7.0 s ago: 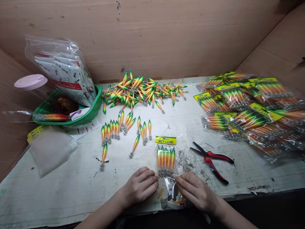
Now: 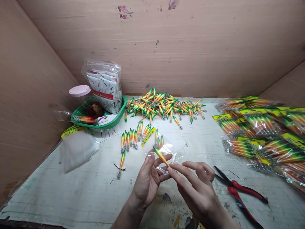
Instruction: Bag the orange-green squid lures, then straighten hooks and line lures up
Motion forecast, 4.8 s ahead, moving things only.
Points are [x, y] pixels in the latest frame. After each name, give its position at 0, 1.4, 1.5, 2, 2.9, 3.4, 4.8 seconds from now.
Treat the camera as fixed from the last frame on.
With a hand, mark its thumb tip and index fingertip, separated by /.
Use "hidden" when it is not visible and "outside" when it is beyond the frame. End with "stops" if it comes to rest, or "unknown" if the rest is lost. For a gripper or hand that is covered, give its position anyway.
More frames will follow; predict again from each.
clear lure bag with yellow header: [161, 150] [131, 157] [132, 158] [143, 158] [154, 159] [153, 161] [152, 163]
orange-green squid lure: [162, 157] [128, 158] [129, 162] [142, 160] [150, 163] [150, 164] [148, 165]
orange-green squid lure: hidden hidden hidden [167, 196] [162, 159] [155, 160] [153, 159]
left hand: [155, 153]/[159, 150] [126, 153]/[129, 143] [126, 153]/[131, 143] [140, 148]/[145, 145] [152, 152]/[158, 147] [150, 156]/[155, 149] [152, 158]/[155, 150]
right hand: [180, 179]/[171, 172] [149, 167]/[149, 167] [149, 167]/[147, 170] outside/[180, 226] [176, 180]/[166, 174] [169, 172]/[168, 163] [170, 174]/[165, 169]

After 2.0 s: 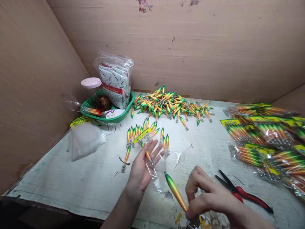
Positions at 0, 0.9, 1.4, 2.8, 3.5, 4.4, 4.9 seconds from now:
clear lure bag with yellow header: [150, 155] [161, 156] [160, 158] [159, 160] [147, 162] [145, 159] [150, 161]
orange-green squid lure: [148, 156] [157, 160] [156, 160] [155, 162] [144, 162] [141, 159] [147, 160]
orange-green squid lure: [176, 193] [170, 157] [162, 157] [160, 156] [147, 159] [144, 157] [150, 158]
orange-green squid lure: [168, 142] [168, 142] [168, 142] [168, 142] [170, 144] [199, 200] [195, 192]
left hand: [147, 144]/[153, 141] [159, 149]/[165, 145] [157, 153]/[162, 146] [160, 155]/[162, 147] [145, 151]/[149, 146] [143, 149]/[145, 143] [150, 150]/[152, 145]
right hand: [199, 227]/[189, 222] [183, 178]/[173, 172] [178, 170]/[177, 162] [177, 172]/[173, 167] [171, 155]/[168, 154] [189, 177]/[190, 181] [192, 180]/[186, 181]

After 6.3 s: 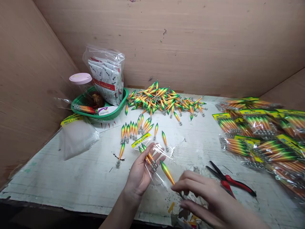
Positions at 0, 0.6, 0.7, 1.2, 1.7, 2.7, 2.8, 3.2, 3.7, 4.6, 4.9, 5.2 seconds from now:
clear lure bag with yellow header: [152, 158] [152, 159] [150, 158] [143, 157] [148, 157] [149, 157] [149, 157] [149, 157] [141, 158] [139, 158] [138, 157] [137, 154]
orange-green squid lure: [146, 158] [148, 161] [147, 160] [140, 160] [145, 159] [144, 160] [145, 160] [144, 160] [137, 161] [135, 161] [133, 160] [133, 157]
orange-green squid lure: [149, 155] [152, 158] [150, 157] [142, 156] [148, 156] [147, 157] [148, 157] [147, 157] [139, 158] [138, 157] [136, 157] [136, 154]
orange-green squid lure: [168, 174] [156, 152] [153, 153] [144, 152] [151, 153] [150, 153] [150, 153] [150, 153] [141, 154] [140, 154] [138, 153] [138, 151]
orange-green squid lure: [164, 139] [164, 139] [164, 139] [170, 143] [155, 153] [154, 152] [155, 152] [155, 150] [146, 152] [143, 150] [140, 150] [140, 147]
orange-green squid lure: [156, 130] [156, 130] [156, 130] [156, 130] [156, 130] [156, 130] [156, 130] [156, 130] [156, 130] [156, 130] [156, 128] [171, 169]
left hand: [150, 148]/[153, 143] [152, 151]/[155, 145] [150, 150]/[154, 145] [145, 149]/[145, 144] [151, 150]/[151, 144] [150, 151]/[153, 146] [151, 151]/[153, 147] [152, 150]/[154, 146] [143, 150]/[143, 146] [140, 151]/[142, 145] [139, 151]/[140, 146] [140, 149]/[140, 144]
right hand: [183, 202]/[174, 196] [172, 170]/[168, 172] [179, 159]/[176, 160] [179, 159]/[174, 155] [173, 170]/[165, 169] [171, 166]/[169, 167] [169, 167]/[167, 165] [170, 166]/[166, 161] [164, 159]/[165, 164] [171, 148]/[164, 144] [155, 139]/[152, 138] [193, 182]/[184, 177]

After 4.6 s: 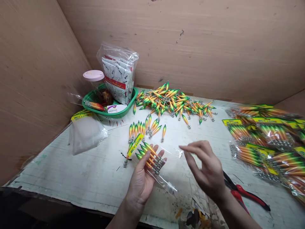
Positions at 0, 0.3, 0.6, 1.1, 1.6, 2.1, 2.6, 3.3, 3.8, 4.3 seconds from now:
clear lure bag with yellow header: [149, 159] [147, 158] [146, 155] [155, 159] [162, 159] [171, 157] [170, 154] [171, 156] [172, 157] [170, 155]
orange-green squid lure: [144, 162] [142, 161] [142, 158] [149, 162] [156, 163] [165, 158] stops
orange-green squid lure: [147, 158] [145, 158] [145, 155] [153, 159] [160, 160] [168, 158] [167, 155] [168, 157] [169, 158] [168, 155]
orange-green squid lure: [150, 155] [148, 155] [148, 152] [155, 155] [164, 157] [171, 157] [170, 154] [171, 157] [172, 158] [171, 155]
orange-green squid lure: [152, 151] [150, 151] [150, 148] [158, 152] [167, 155] [174, 157] [173, 154] [174, 157] [175, 157] [174, 155]
orange-green squid lure: [164, 132] [164, 130] [187, 175] [168, 156] [172, 153] [178, 157] [177, 154] [177, 157] [178, 157] [177, 154]
left hand: [150, 152]/[152, 146] [149, 152]/[149, 147] [149, 150]/[150, 145] [157, 152]/[159, 146] [170, 155]/[173, 152] [174, 176]/[165, 162] [173, 173]/[162, 161] [155, 175]/[163, 163] [162, 174]/[167, 180] [163, 166]/[162, 173]
right hand: [184, 152]/[177, 148] [163, 141]/[160, 140] [211, 190]/[203, 184] [189, 171]/[180, 170] [188, 170]/[184, 172] [184, 176]/[183, 178] [165, 183]/[167, 185] [201, 181]/[189, 171] [189, 179]/[186, 185] [183, 167]/[187, 176]

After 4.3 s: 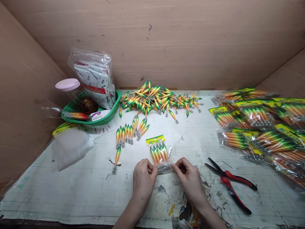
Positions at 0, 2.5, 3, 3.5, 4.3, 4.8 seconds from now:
clear lure bag with yellow header: hidden hidden hidden [41, 145] [119, 146] [132, 149]
orange-green squid lure: [118, 157] [118, 157] [118, 157] [118, 157] [143, 186] [151, 179]
right hand: [171, 164]/[176, 172] [214, 147]/[213, 142] unknown

